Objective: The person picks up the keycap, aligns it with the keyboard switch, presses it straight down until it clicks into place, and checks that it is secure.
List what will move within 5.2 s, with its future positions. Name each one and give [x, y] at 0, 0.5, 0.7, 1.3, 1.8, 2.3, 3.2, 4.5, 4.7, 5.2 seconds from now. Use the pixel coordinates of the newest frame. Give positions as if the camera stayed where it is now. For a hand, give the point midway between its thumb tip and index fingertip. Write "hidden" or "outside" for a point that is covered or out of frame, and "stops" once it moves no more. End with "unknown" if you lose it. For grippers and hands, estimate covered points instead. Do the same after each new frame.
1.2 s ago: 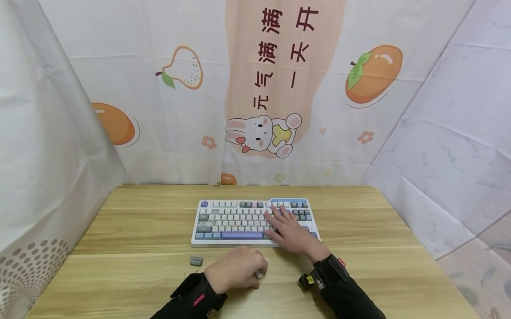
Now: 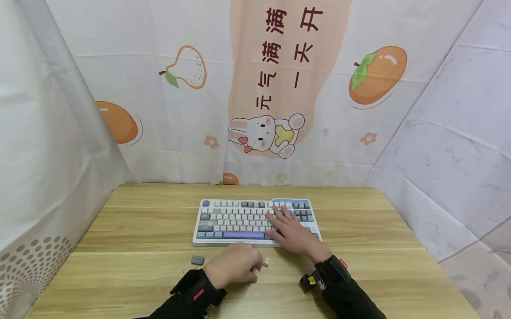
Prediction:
small white keycap: [256, 272] [248, 248] [238, 235] [215, 220] [214, 221] [215, 221] hidden hidden hidden hidden
left hand: [261, 279] [254, 251] [244, 240] [219, 226] [218, 225] [218, 225] [222, 229] [221, 235] [222, 231] [244, 235]

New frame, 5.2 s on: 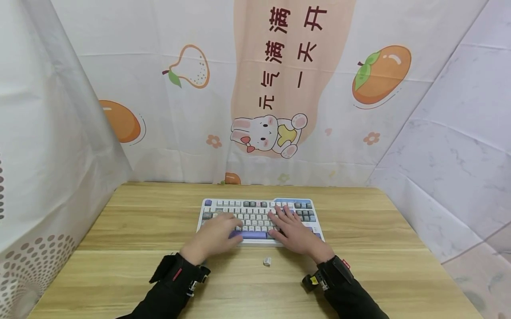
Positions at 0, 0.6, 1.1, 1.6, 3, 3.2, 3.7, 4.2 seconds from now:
small white keycap: [267, 261] [267, 261] [265, 265] hidden [240, 221] [224, 209] [215, 206] [217, 207]
left hand: [247, 235] [274, 264] [270, 263] unknown

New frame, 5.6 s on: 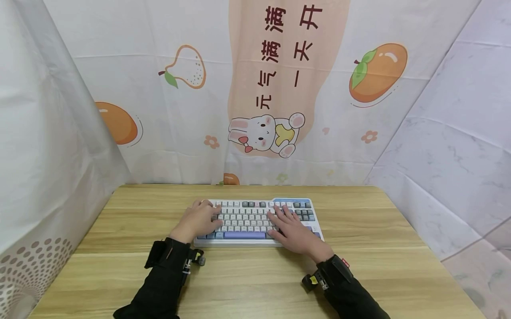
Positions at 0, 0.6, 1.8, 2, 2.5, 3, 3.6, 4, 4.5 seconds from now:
left hand: [226, 217] [226, 218] [221, 218] [218, 223] [208, 251] [202, 264] stops

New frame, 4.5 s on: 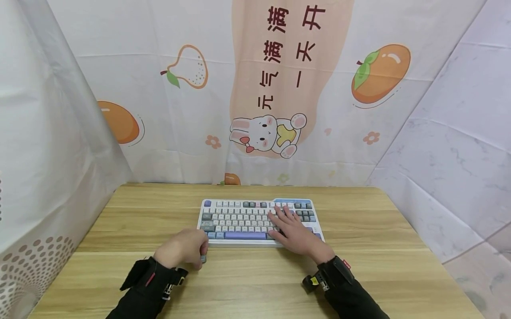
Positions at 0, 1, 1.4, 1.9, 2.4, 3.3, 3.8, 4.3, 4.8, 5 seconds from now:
wide gray keycap: [203, 259] [207, 257] [209, 256] [209, 254] [213, 246] [208, 219] stops
left hand: [203, 265] [205, 262] [209, 262] [211, 262] [218, 253] [214, 222] stops

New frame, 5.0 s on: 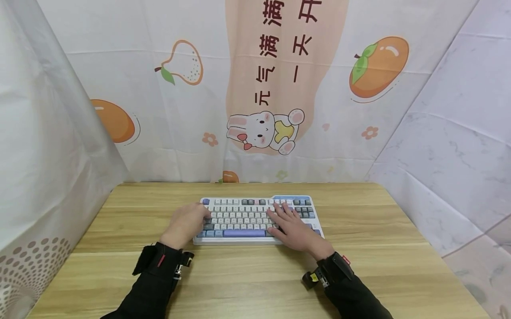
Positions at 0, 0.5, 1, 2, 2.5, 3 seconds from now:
left hand: [209, 221] [208, 223] [212, 234] stops

